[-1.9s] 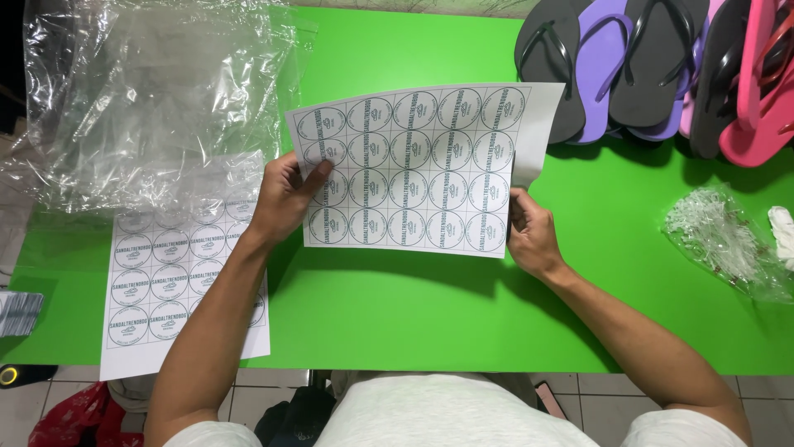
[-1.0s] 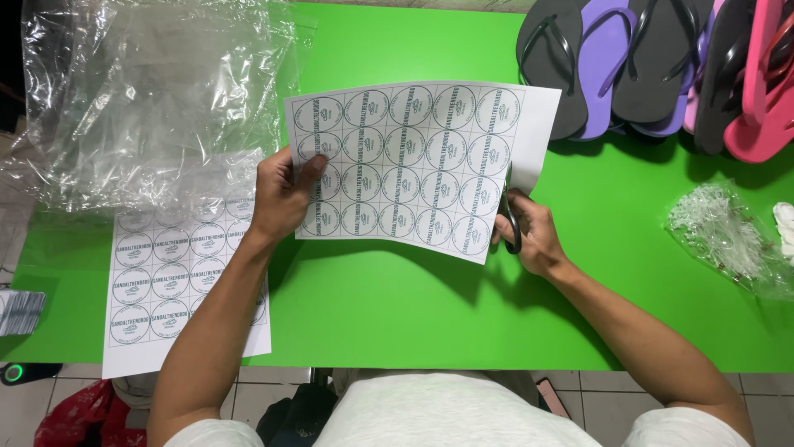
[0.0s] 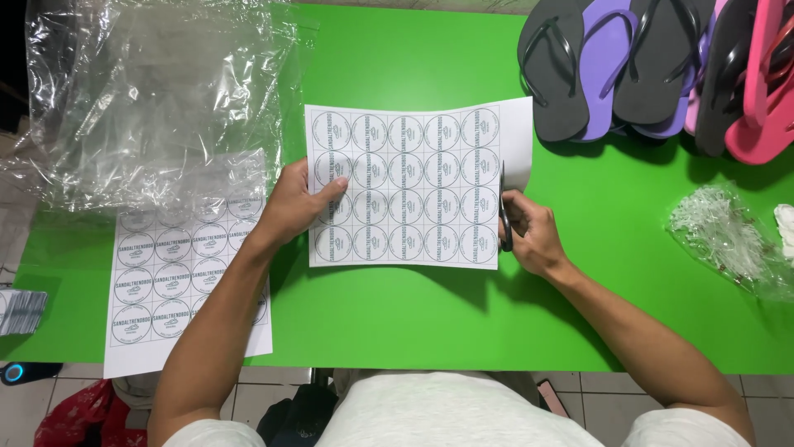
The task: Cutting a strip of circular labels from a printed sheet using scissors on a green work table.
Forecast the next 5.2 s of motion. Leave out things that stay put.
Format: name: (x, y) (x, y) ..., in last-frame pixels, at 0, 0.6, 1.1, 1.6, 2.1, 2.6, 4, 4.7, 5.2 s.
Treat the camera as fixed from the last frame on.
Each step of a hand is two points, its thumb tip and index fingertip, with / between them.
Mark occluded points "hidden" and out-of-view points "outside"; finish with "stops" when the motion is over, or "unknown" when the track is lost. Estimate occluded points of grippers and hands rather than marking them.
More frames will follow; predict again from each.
black-handled scissors: (502, 199) (511, 199) (513, 198) (514, 197) (513, 197) (513, 197) (519, 195) stops
left hand: (343, 184)/(345, 178) (341, 172)/(346, 178) (334, 173)/(334, 188) (335, 174)/(339, 183) (336, 169)/(341, 181) (333, 172)/(337, 182) (341, 175)/(350, 173) (338, 175)/(348, 172) (339, 181)/(349, 179)
right hand: (488, 221)/(491, 210) (495, 218)/(494, 210) (497, 213)/(493, 205) (498, 216)/(493, 204) (495, 216)/(490, 202) (496, 215)/(491, 202) (499, 211)/(497, 203) (495, 211)/(494, 200) (503, 209)/(501, 199)

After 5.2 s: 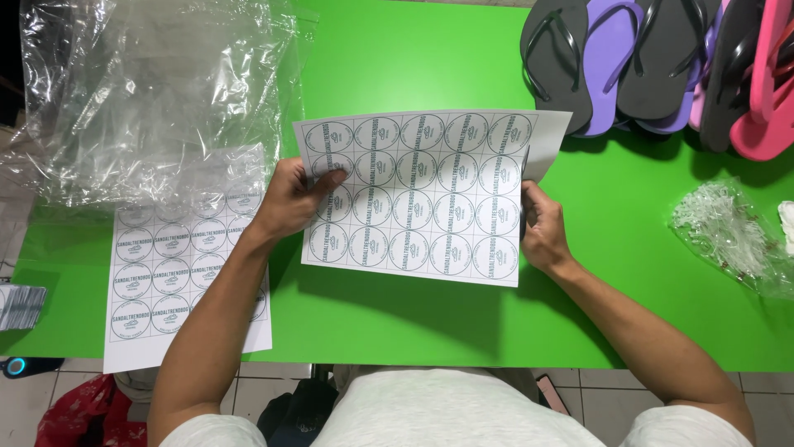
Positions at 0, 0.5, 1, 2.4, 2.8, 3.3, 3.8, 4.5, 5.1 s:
printed sheet of circular labels: (417, 192) (417, 195) (415, 193) (414, 208) (414, 206) (415, 207) (418, 216) stops
left hand: (340, 178)/(350, 176) (340, 180)/(353, 171) (344, 179)/(356, 170) (349, 185)/(357, 177) stops

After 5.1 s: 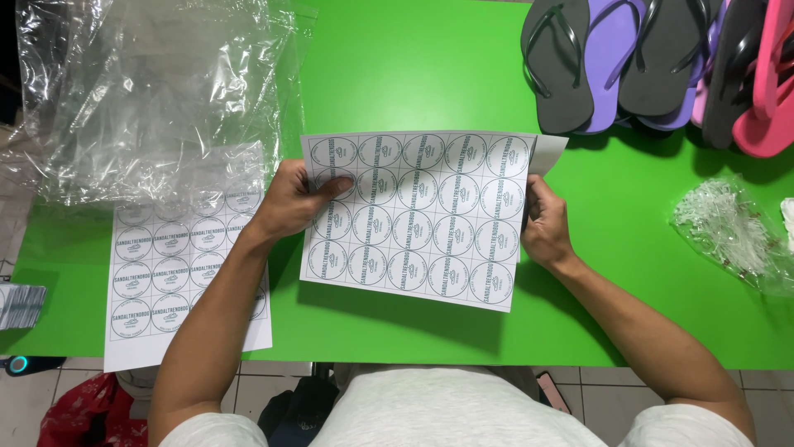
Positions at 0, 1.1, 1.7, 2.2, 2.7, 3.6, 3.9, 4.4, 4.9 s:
printed sheet of circular labels: (416, 212) (413, 213) (398, 140) (428, 146) (411, 187) (418, 161) (428, 180) (378, 112) (365, 100)
black-handled scissors: (528, 187) (529, 187) (542, 180) (563, 171) (565, 177) (559, 170) (563, 168) (519, 187) (499, 207)
white paper strip: hidden (521, 200) (506, 192) stops
left hand: (350, 185)/(361, 174) (352, 184)/(360, 176) (325, 160)/(331, 169) (243, 142)/(347, 147) (365, 202)/(369, 200) (220, 152)/(350, 142) (356, 192)/(356, 195) (301, 145)/(307, 147) (291, 135)/(296, 148)
right hand: (504, 199)/(507, 190) (504, 194)/(505, 188) (521, 203)/(519, 172) (529, 183)/(552, 164) (524, 186)/(548, 161) (523, 183)/(546, 169) (524, 180)/(549, 165) (498, 200)/(507, 182) (486, 226)/(479, 206)

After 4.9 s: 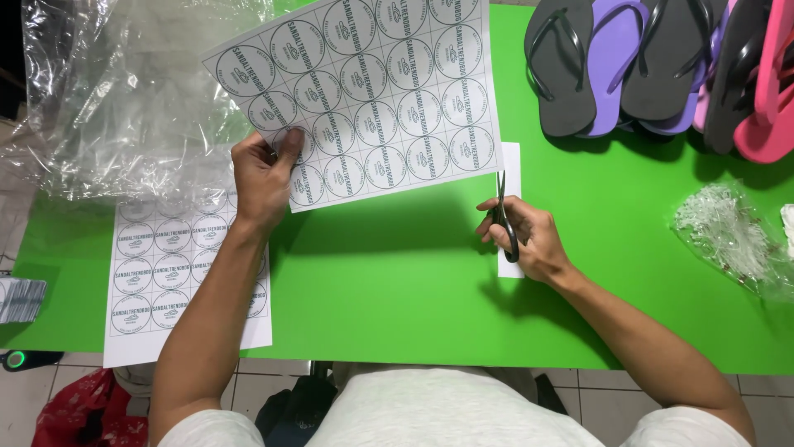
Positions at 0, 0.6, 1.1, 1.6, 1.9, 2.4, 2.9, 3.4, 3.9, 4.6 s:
printed sheet of circular labels: (370, 101) (368, 98) (377, 107) (382, 113) (382, 113) (380, 111) (378, 111) (377, 110) (386, 119) (385, 118)
left hand: (296, 134)/(301, 147) (293, 133)/(301, 145) (303, 137)/(309, 146) (307, 140)/(313, 152) (309, 140)/(313, 153) (308, 139)/(312, 154) (304, 137)/(308, 153) (304, 137)/(308, 153) (312, 143)/(313, 161) (310, 143)/(312, 161)

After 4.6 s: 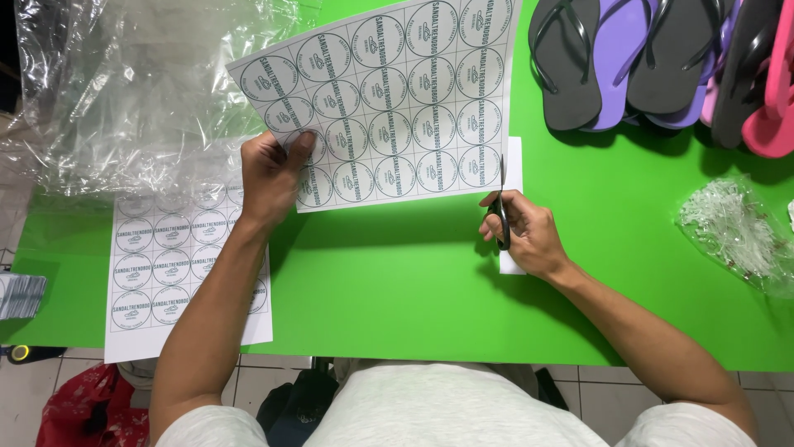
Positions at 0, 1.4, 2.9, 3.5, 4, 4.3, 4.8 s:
printed sheet of circular labels: (386, 112) (396, 119) (404, 130) (403, 130) (412, 143) stops
left hand: (309, 137)/(311, 156) (316, 144)/(315, 161) (325, 149)/(320, 167) (325, 148)/(319, 167) (331, 156)/(327, 170) stops

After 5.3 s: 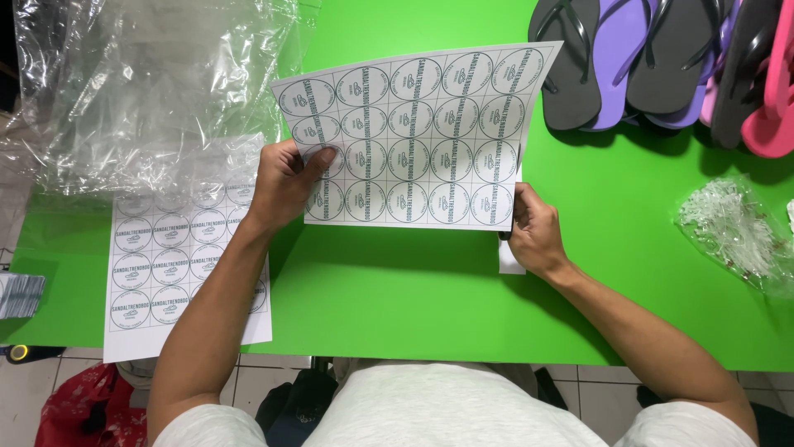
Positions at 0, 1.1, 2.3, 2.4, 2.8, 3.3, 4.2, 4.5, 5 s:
printed sheet of circular labels: (409, 140) (416, 151) (411, 178) (411, 176) (412, 175) (411, 174) (414, 189) stops
left hand: (327, 155)/(324, 168) (334, 161)/(331, 175) (341, 175)/(346, 171) (344, 172)/(351, 169) (350, 170)/(355, 170) (349, 170)/(351, 175) (352, 183)/(364, 168) stops

